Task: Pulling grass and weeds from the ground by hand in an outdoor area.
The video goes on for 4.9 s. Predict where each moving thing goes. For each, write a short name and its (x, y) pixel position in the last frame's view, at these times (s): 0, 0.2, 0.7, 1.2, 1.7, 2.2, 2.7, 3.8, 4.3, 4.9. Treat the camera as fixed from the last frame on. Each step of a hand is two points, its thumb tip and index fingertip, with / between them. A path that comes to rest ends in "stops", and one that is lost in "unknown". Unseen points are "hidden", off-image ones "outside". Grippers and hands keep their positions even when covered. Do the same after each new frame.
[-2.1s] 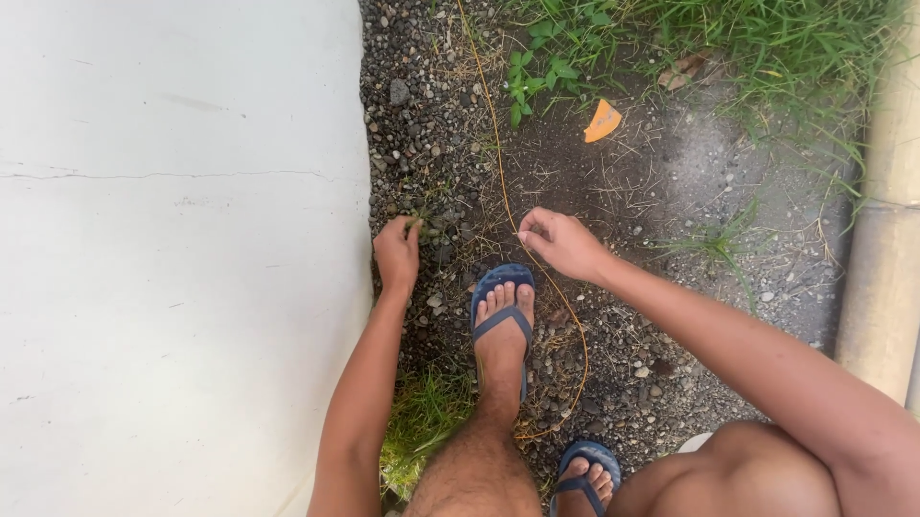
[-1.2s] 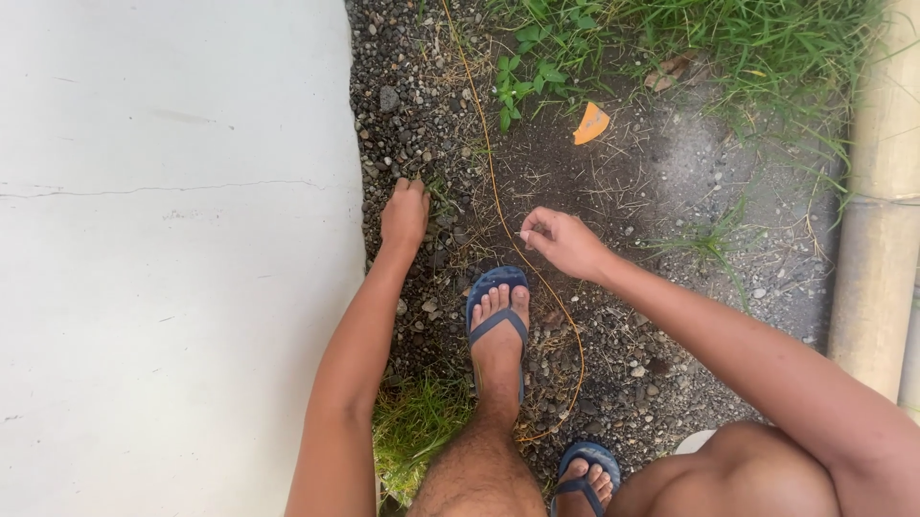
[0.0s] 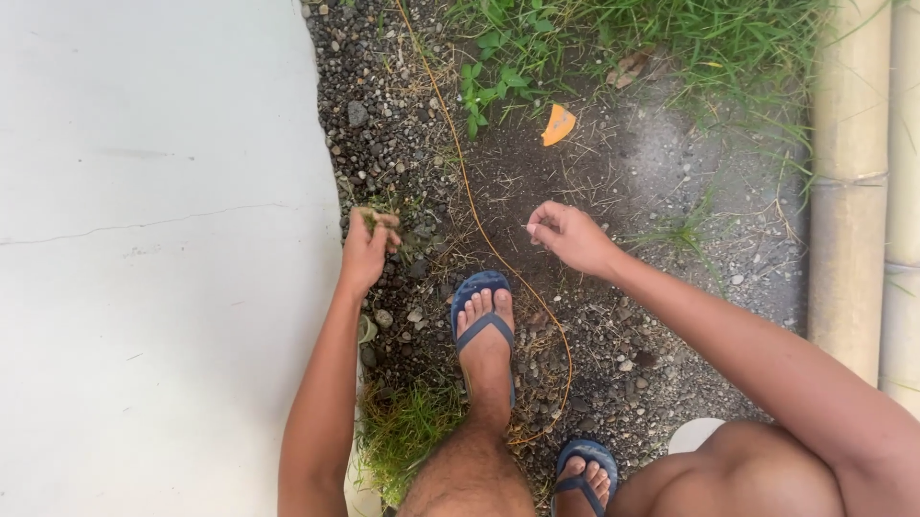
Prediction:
small weed sprigs: (375, 221) (396, 215) (401, 211) (383, 195) hidden hidden hidden hidden hidden hidden
small green grass tuft: (681, 234) (681, 234) (681, 234) (681, 234) (681, 234) (679, 221) (669, 247) (624, 265) (649, 273) (613, 293)
left hand: (377, 224)/(384, 217) (408, 212)/(410, 203) (407, 207)/(408, 206) (386, 196)/(390, 193) (611, 283)/(633, 280) (650, 244)/(651, 242) (643, 276)/(636, 274) (604, 270)/(581, 266) (624, 277)/(603, 269) (594, 300)/(574, 292)
right hand: (534, 229)/(530, 228) (517, 238)/(514, 238) (536, 243)/(533, 241) (676, 204)/(671, 201) (669, 306)/(669, 296) (707, 305)/(703, 295) (695, 289)/(689, 280) (645, 232)/(648, 231) (778, 228)/(775, 217) (770, 167)/(778, 161)

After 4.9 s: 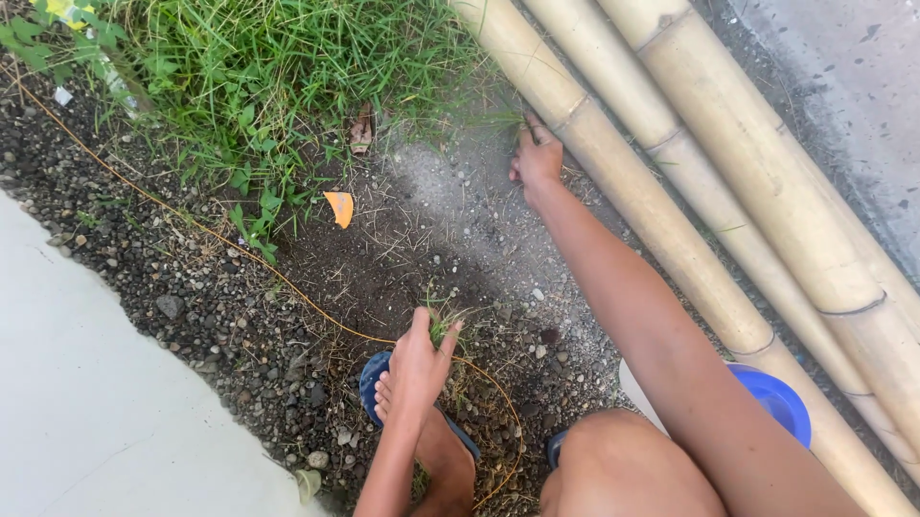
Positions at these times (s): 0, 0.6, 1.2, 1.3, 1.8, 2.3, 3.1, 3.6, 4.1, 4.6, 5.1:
small green grass tuft: (440, 326) (425, 340) (417, 329) (415, 319) (454, 292) (477, 296) (332, 435) outside hidden hidden hidden
long grass stalk: (496, 121) (506, 132) (484, 154) (486, 182) (502, 206) (508, 281) (359, 352) (316, 433) hidden hidden hidden
small broadleaf weed: (256, 233) (256, 233) (256, 233) (256, 233) (256, 233) (256, 233) (256, 233) (256, 233) (256, 233) (256, 233) (331, 196)
left hand: (455, 326)/(439, 328) (448, 342)/(429, 340) (423, 316)/(434, 307) (422, 308)/(434, 300) (459, 276)/(473, 266) (485, 277)/(500, 277) (327, 406)/(348, 419) outside unknown
right hand: (524, 126)/(531, 116) (527, 133)/(528, 117) (505, 192)/(492, 190) (506, 205)/(492, 201) (509, 230)/(502, 227) (484, 326)/(476, 337) (392, 363)/(378, 369) (368, 398)/(358, 400) (492, 264)/(500, 259) (479, 227)/(470, 218) (363, 209)/(362, 205)

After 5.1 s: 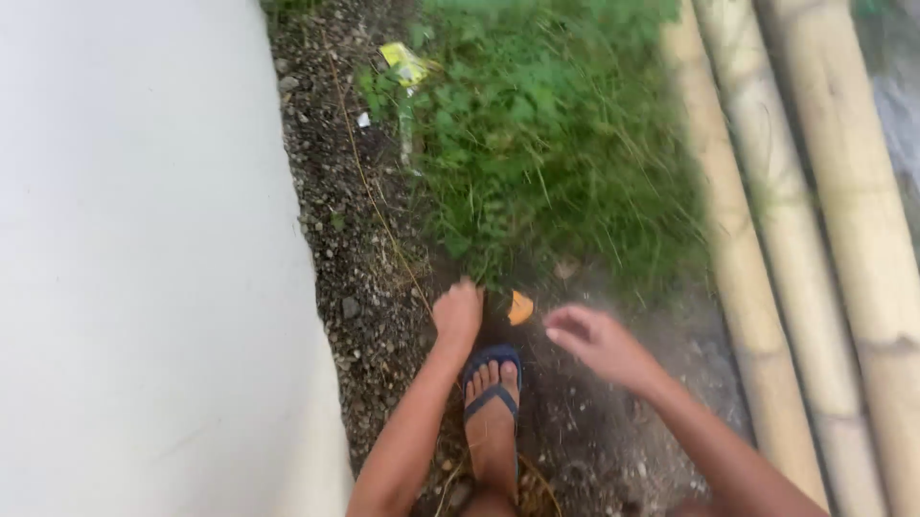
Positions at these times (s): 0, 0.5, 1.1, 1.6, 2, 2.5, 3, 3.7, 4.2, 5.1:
small broadleaf weed: (486, 266) (475, 298) (446, 361) (425, 407) (411, 439) stops
dry grass clump with roots: hidden hidden hidden hidden hidden hidden (630, 223) (630, 223) (604, 222) (643, 200)
left hand: (476, 281)/(461, 277) (485, 293)/(476, 302) (422, 362)/(437, 363) (533, 291)/(540, 308) (538, 281)/(539, 286) (546, 288)/(547, 289) (575, 284)/(592, 285) (579, 253)/(570, 236) (567, 256)/(550, 261) (619, 230)/(629, 222)
right hand: (548, 324)/(543, 315) (545, 298)/(540, 284) (556, 323)/(549, 312) (584, 261)/(578, 243) (586, 243)/(600, 223) (582, 255)/(587, 262) (570, 315)/(562, 291) (662, 284)/(668, 255) (662, 286)/(667, 257) (656, 290)/(666, 255)

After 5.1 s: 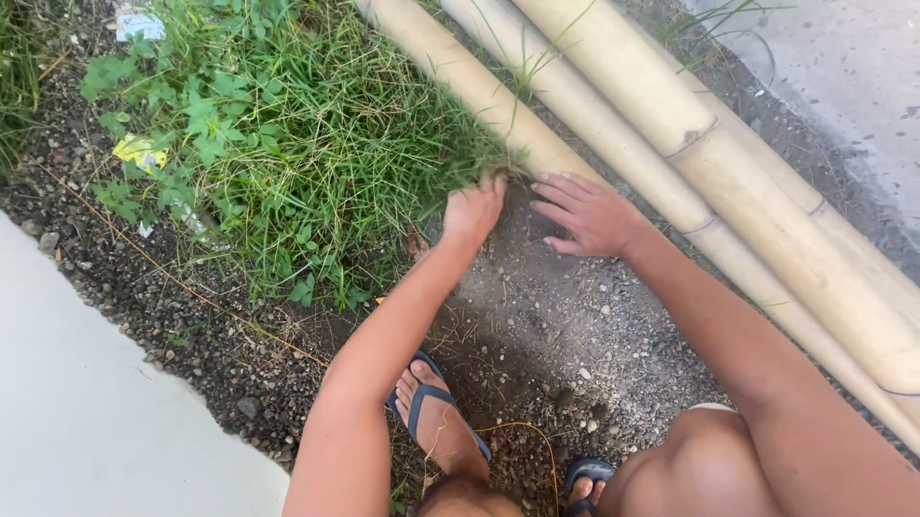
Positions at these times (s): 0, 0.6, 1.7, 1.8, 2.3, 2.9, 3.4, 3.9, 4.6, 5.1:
dry grass clump with roots: (489, 161) (466, 155) (532, 392) (532, 383) (505, 392) stops
green grass clump: hidden hidden hidden hidden hidden (398, 176) (398, 176) (398, 176) (376, 159) (397, 212)
left hand: (490, 196)/(497, 183) (472, 183)/(466, 186) (527, 428)/(515, 405) (527, 415)/(515, 383) (463, 212)/(465, 181) (440, 202)/(433, 206) (492, 413)/(498, 405) (429, 231)/(451, 197) (398, 183)/(393, 192) (439, 246)/(435, 262)

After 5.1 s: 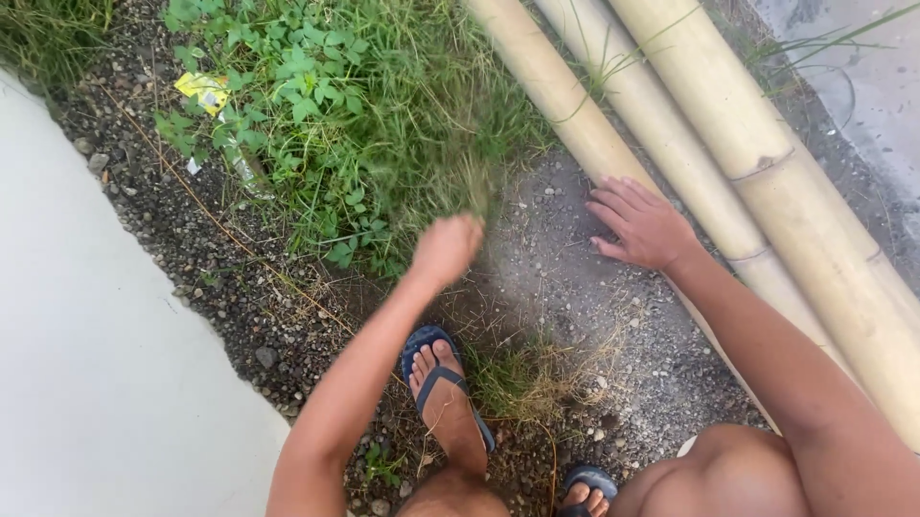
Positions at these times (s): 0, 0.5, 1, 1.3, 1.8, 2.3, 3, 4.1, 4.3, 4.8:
green grass clump: (460, 190) (542, 414) (537, 408) stops
leafy weed sprig: hidden hidden (354, 234) (354, 234) (356, 231) (358, 229) (366, 243) (358, 453) stops
left hand: (484, 233)/(475, 247) (542, 455)/(527, 412) (449, 270)/(451, 249) (412, 276)/(413, 263) (356, 239)/(333, 207) (366, 203)/(364, 203) (371, 225)/(390, 231) (436, 262)/(441, 233) (422, 239)/(403, 224) (436, 310)/(428, 317)
right hand: (588, 240)/(590, 204) (591, 239)/(588, 202) (460, 304)/(462, 297) (481, 420)/(489, 423) (462, 383)/(464, 369) (435, 349)/(434, 346) (446, 324)/(441, 326) (469, 335)/(466, 337) (474, 336)/(470, 336) (467, 339)/(463, 338)

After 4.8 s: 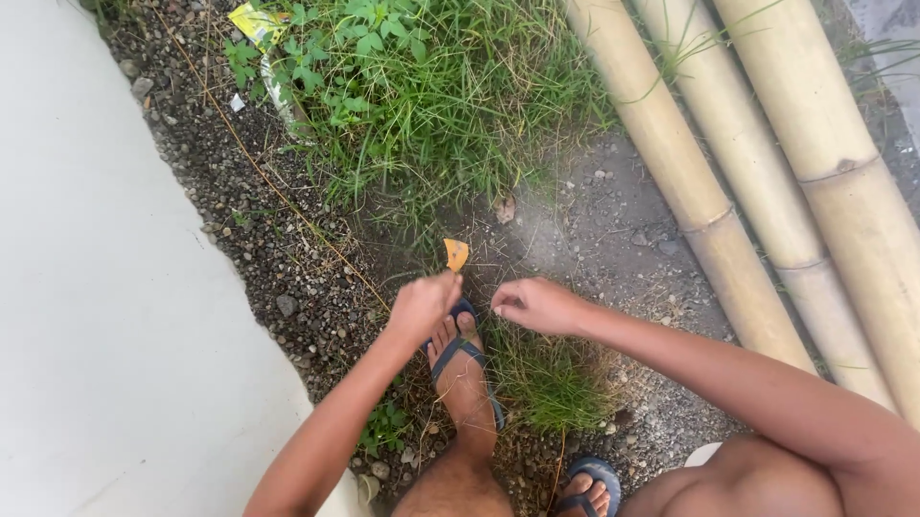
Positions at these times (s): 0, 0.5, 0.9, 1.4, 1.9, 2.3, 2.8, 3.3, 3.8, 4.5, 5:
handful of thin grass: hidden hidden (474, 172) (481, 174) (486, 158) (504, 267) (546, 339) stops
wispy grass blades: hidden hidden hidden hidden hidden hidden (483, 170) (490, 171) (516, 216) (526, 162) (534, 260)
left hand: (466, 283)/(455, 289) (429, 223)/(407, 210) (456, 240)/(458, 242) (494, 200)/(505, 187) (494, 177)/(484, 180) (497, 294)/(496, 289) (560, 350)/(550, 326) (502, 188)/(478, 184) (525, 247)/(521, 258) (540, 191)/(530, 185) (541, 297)/(534, 299)
right hand: (500, 314)/(494, 313) (497, 318)/(492, 317) (500, 311)/(494, 311) (495, 313)/(490, 312) (513, 304)/(508, 304) (514, 313)/(508, 315) (529, 305)/(527, 305) (541, 281)/(536, 278) (543, 291)/(536, 287) (547, 303)/(543, 300) (564, 276)/(555, 273)

